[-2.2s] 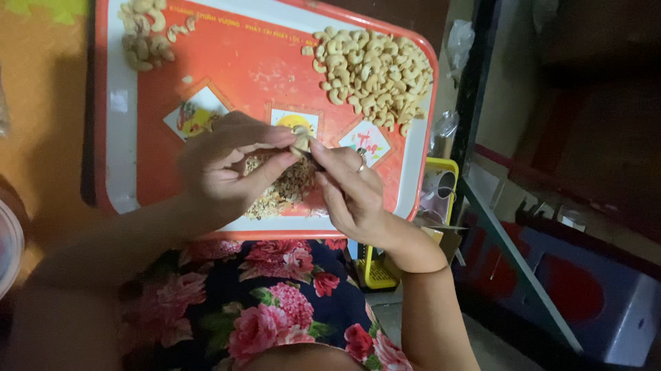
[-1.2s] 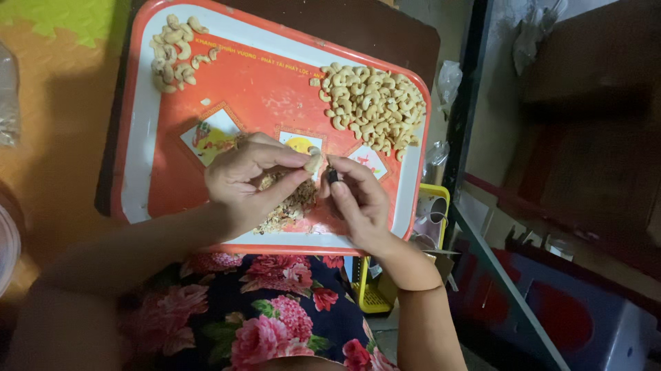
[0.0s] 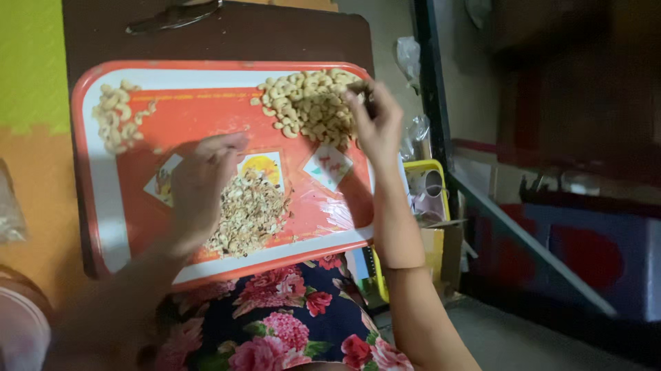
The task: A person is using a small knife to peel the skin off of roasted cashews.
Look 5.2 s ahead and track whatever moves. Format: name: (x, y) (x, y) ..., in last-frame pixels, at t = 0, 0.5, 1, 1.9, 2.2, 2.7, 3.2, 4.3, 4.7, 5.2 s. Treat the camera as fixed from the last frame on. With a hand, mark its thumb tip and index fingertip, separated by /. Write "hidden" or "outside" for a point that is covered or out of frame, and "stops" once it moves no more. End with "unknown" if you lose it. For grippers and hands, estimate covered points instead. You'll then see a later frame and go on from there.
small dark-handled knife: (367, 97) (384, 82) (383, 78) (290, 158) (251, 189) (267, 187) (270, 176) (262, 186) (258, 190) (271, 177)
cashew nut: hidden hidden hidden hidden hidden hidden hidden (41, 165) (109, 97) (178, 124)
left hand: (238, 156)/(242, 143) (270, 359)/(249, 362) (265, 329)/(277, 366) (132, 102)/(124, 89) (146, 94)/(128, 83) (173, 141)/(168, 135) (171, 188)/(174, 175) (48, 179)/(57, 169) (106, 116)/(107, 103) (183, 137)/(177, 131)
right hand: (346, 102)/(347, 98) (366, 79)/(372, 84) (373, 75)/(374, 80) (280, 164)/(275, 159) (239, 201)/(232, 193) (249, 197)/(245, 189) (256, 190)/(252, 181) (171, 228)/(175, 228) (234, 219)/(193, 216) (250, 213)/(231, 203)

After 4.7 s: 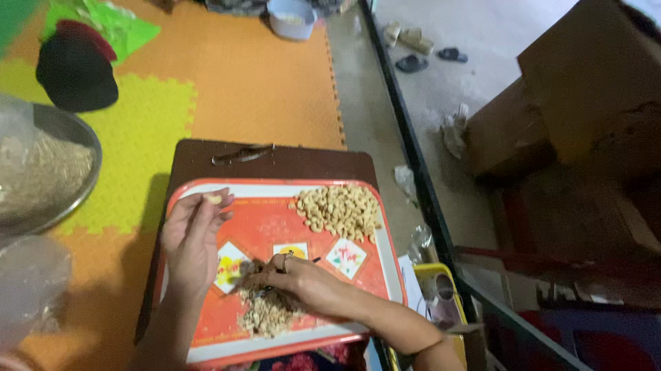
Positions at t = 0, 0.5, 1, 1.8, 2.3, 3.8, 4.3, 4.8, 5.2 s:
small dark-handled knife: (294, 266) (306, 255) (317, 244) (313, 259) (313, 257) (315, 263) (326, 247) (334, 245) (341, 244)
cashew nut: (213, 198) (245, 217) (261, 235) (294, 247) (299, 247) (286, 239) (305, 255) (311, 251) (312, 256)
left hand: (208, 209)/(210, 201) (247, 225)/(242, 222) (261, 240)/(263, 235) (286, 250)/(294, 242) (295, 251)/(295, 244) (281, 244)/(284, 237) (301, 257)/(298, 250) (308, 266)/(303, 250) (311, 259)/(309, 251)
right hand: (273, 290)/(245, 284) (285, 287)/(271, 278) (319, 256)/(305, 236) (321, 267)/(312, 244) (322, 264)/(312, 245) (322, 268)/(305, 248) (319, 263)/(317, 239) (309, 259)/(324, 215) (315, 261)/(335, 214)

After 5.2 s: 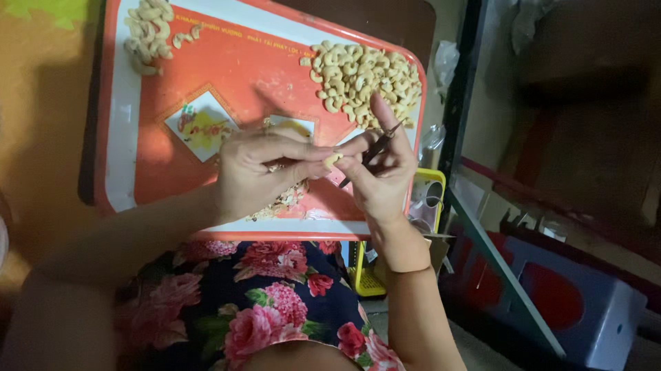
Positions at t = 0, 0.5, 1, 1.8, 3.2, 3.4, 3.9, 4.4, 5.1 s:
small dark-handled knife: (374, 149) (373, 150) (377, 148) (361, 156) (329, 146) (327, 146) (319, 148) (325, 149) (333, 150)
cashew nut: (333, 160) (334, 156) (329, 157) (317, 141) (310, 134) (311, 134) (309, 137) (311, 136) (296, 116)
left hand: (333, 168)/(333, 158) (324, 163)/(328, 151) (321, 164)/(327, 152) (309, 151)/(322, 136) (297, 138)/(312, 125) (298, 138)/(308, 129) (296, 143)/(304, 131) (301, 142)/(302, 134) (295, 131)/(296, 110)
right hand: (332, 163)/(379, 103) (330, 164)/(377, 106) (335, 162)/(362, 105) (336, 168)/(339, 147) (338, 160)/(336, 126) (335, 161)/(334, 129) (332, 157)/(325, 133) (331, 148)/(325, 127) (319, 160)/(300, 144)

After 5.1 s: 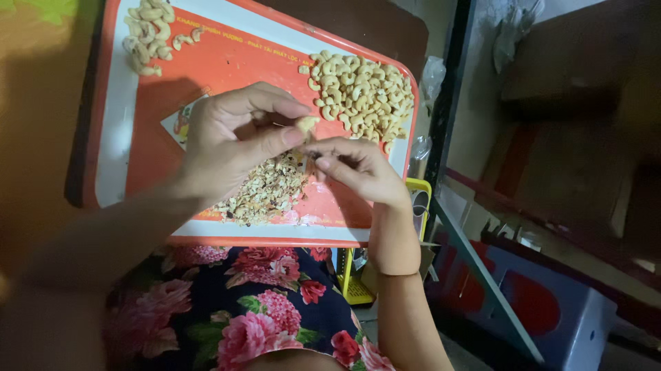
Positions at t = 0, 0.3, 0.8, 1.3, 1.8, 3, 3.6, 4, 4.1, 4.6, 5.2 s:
small dark-handled knife: (336, 159) (349, 168) (283, 234) (283, 234) (301, 235) (381, 184) (364, 200) (353, 212) (350, 208) (334, 208) (368, 181)
left hand: (304, 139)/(306, 119) (306, 131)/(299, 107) (347, 91)/(353, 84) (299, 75)/(302, 72) (260, 144)/(274, 133) (208, 102)/(223, 91) (206, 132)/(227, 120) (198, 107)/(220, 107) (181, 81)/(204, 78) (279, 157)/(295, 125) (321, 174)/(336, 158)
right hand: (322, 167)/(304, 151) (316, 181)/(313, 179) (282, 255)/(264, 234) (281, 260)/(263, 238) (301, 253)/(274, 233) (375, 201)/(352, 179) (351, 214)/(332, 192) (334, 218)/(330, 196) (337, 221)/(330, 196) (348, 221)/(333, 186) (326, 191)/(341, 163)

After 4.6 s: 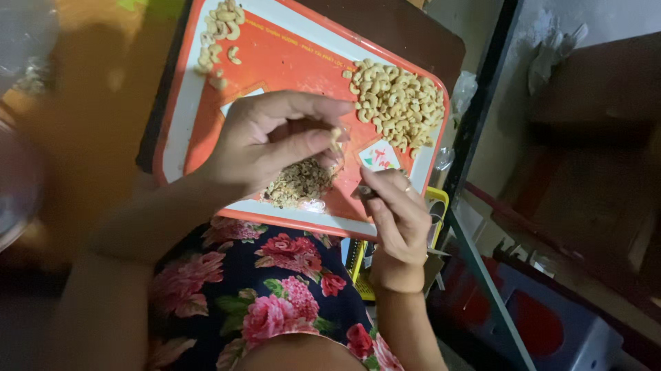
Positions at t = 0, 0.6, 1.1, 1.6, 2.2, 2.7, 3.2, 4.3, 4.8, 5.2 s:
small dark-handled knife: (365, 192) (398, 171) (355, 188) (330, 185) (338, 187) (344, 197) (378, 159) (355, 153) (355, 152) (362, 153)
cashew nut: hidden hidden hidden hidden hidden hidden (354, 125) (349, 140) stops
left hand: (330, 141)/(346, 116) (361, 159)/(378, 146) (320, 180)/(328, 174) (228, 46)/(229, 41) (221, 58)/(221, 66) (255, 50)/(255, 46) (344, 127)/(359, 114) (345, 144)/(352, 134) (342, 152)/(347, 139) (343, 149)/(343, 136)
right hand: (376, 204)/(366, 174) (362, 175)/(377, 153) (320, 182)/(327, 178) (308, 192)/(316, 187) (319, 191)/(317, 183) (330, 202)/(321, 188) (382, 177)/(388, 145) (363, 169)/(362, 146) (364, 166)/(360, 144) (364, 154)/(357, 133)

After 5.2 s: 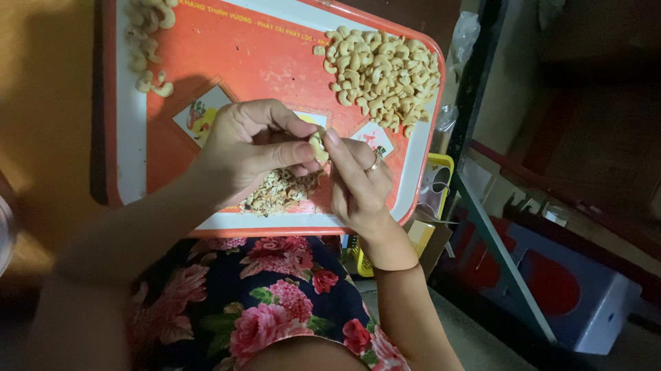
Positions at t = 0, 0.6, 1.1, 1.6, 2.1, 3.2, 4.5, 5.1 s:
small dark-handled knife: (337, 160) (351, 160) (332, 171) (337, 168) (340, 166) (332, 142) (329, 143) (332, 163)
cashew nut: (319, 147) (317, 141) (311, 131) (315, 136) (311, 144) (314, 130) (310, 132) (302, 128)
left hand: (313, 158)/(312, 140) (306, 148)/(316, 135) (299, 135)/(312, 117) (301, 138)/(317, 121) (301, 153)/(317, 129) (307, 146)/(306, 114) (304, 148)/(290, 119) (290, 142)/(298, 121)
right hand: (339, 162)/(325, 141) (358, 172)/(347, 141) (342, 182)/(330, 144) (346, 179)/(331, 139) (351, 175)/(340, 137) (336, 156)/(329, 123) (338, 158)/(327, 126) (341, 180)/(332, 139)

